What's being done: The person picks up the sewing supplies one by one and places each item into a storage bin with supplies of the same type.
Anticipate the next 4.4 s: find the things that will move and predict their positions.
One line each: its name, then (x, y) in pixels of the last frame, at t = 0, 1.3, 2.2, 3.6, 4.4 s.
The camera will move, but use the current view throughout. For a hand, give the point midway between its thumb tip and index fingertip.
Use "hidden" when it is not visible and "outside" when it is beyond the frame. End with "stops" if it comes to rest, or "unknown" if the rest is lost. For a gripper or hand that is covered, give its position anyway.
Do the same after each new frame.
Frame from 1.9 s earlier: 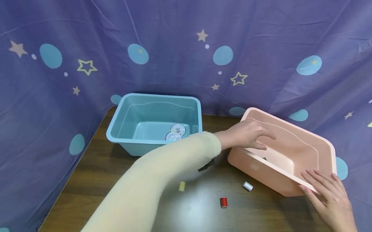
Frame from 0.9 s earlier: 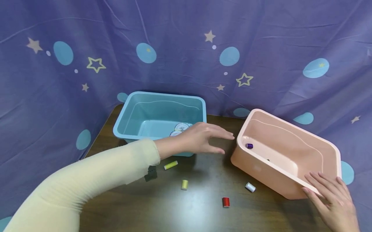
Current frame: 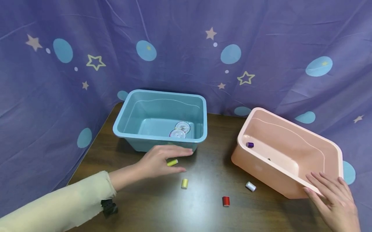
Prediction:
long yellow thread spool: (172, 163) (172, 163) (170, 163) (177, 167) (183, 165)
left hand: (185, 163) (165, 164) (166, 166) (172, 168) (178, 165)

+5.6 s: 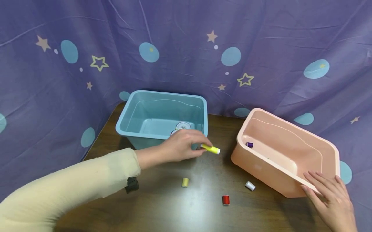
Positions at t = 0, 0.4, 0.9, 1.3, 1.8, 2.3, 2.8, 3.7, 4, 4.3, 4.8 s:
long yellow thread spool: (211, 149) (226, 146) (238, 140) (249, 136) (259, 133) (266, 132) (265, 133) (254, 149) stops
left hand: (204, 149) (219, 146) (232, 139) (243, 136) (253, 133) (259, 133) (259, 133) (261, 132) (260, 134) (258, 140) (242, 150)

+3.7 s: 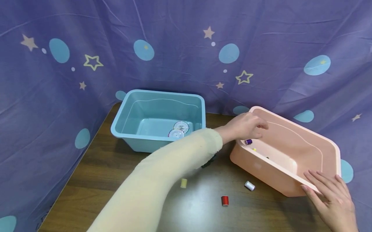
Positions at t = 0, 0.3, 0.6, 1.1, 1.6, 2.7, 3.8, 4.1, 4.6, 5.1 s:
short yellow thread spool: (184, 184) (184, 184) (184, 184) (184, 184) (184, 184) (184, 184) (184, 181) (184, 181) (190, 177) (202, 169)
left hand: (261, 132) (259, 134) (257, 140) (241, 150) (218, 158) (187, 172) (182, 181) (182, 181) (187, 178) (199, 170)

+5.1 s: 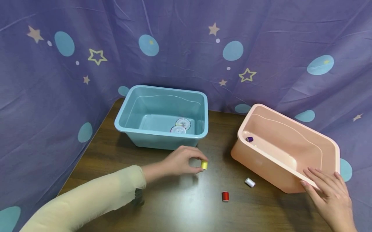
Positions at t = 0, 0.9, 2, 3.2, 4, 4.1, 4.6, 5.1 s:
short yellow thread spool: (204, 165) (229, 147) (260, 134) (274, 136) hidden hidden hidden hidden
left hand: (202, 166) (226, 147) (259, 135) (273, 137) (269, 136) (269, 136) (264, 134) (255, 136)

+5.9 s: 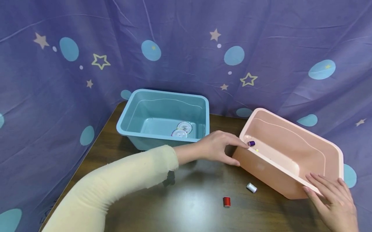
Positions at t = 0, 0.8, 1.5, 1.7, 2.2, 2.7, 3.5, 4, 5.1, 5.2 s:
red thread spool: (227, 202) (227, 202) (227, 202) (227, 202) (227, 202) (227, 201) (228, 191) (230, 177) (248, 148) (250, 145)
left hand: (240, 157) (230, 175) (226, 189) (226, 193) (226, 200) (226, 204) (226, 193) (229, 179) (248, 150) (249, 147)

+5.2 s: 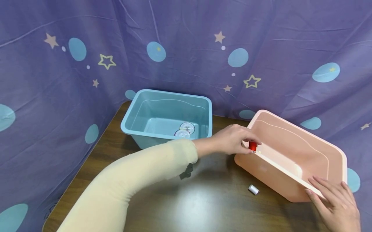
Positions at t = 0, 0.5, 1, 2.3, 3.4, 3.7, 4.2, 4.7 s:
red thread spool: (253, 146) (262, 140) (273, 139) hidden hidden hidden hidden hidden
left hand: (252, 148) (262, 142) (272, 141) (273, 138) (261, 146) (259, 155) (248, 164) (244, 171)

